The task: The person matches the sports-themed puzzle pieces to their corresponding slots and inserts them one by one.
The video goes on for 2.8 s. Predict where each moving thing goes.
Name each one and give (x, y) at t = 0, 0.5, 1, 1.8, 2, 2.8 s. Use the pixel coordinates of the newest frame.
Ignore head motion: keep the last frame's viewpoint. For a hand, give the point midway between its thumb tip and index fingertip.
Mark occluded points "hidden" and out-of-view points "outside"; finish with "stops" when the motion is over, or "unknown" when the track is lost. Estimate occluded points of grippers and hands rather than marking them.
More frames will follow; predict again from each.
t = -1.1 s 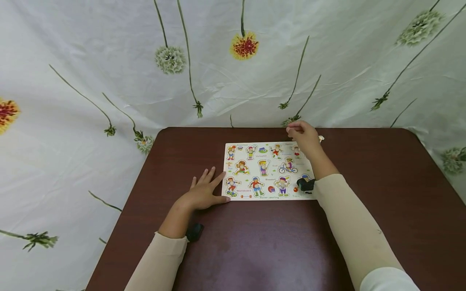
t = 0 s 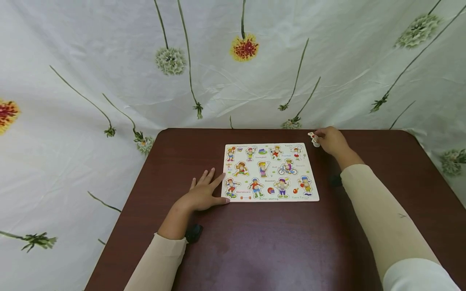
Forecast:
white and red athlete puzzle piece: (315, 140) (315, 141) (314, 138) (299, 145) (298, 149) hidden
right hand: (305, 136) (306, 140) (308, 139) (291, 144) (289, 147) unknown

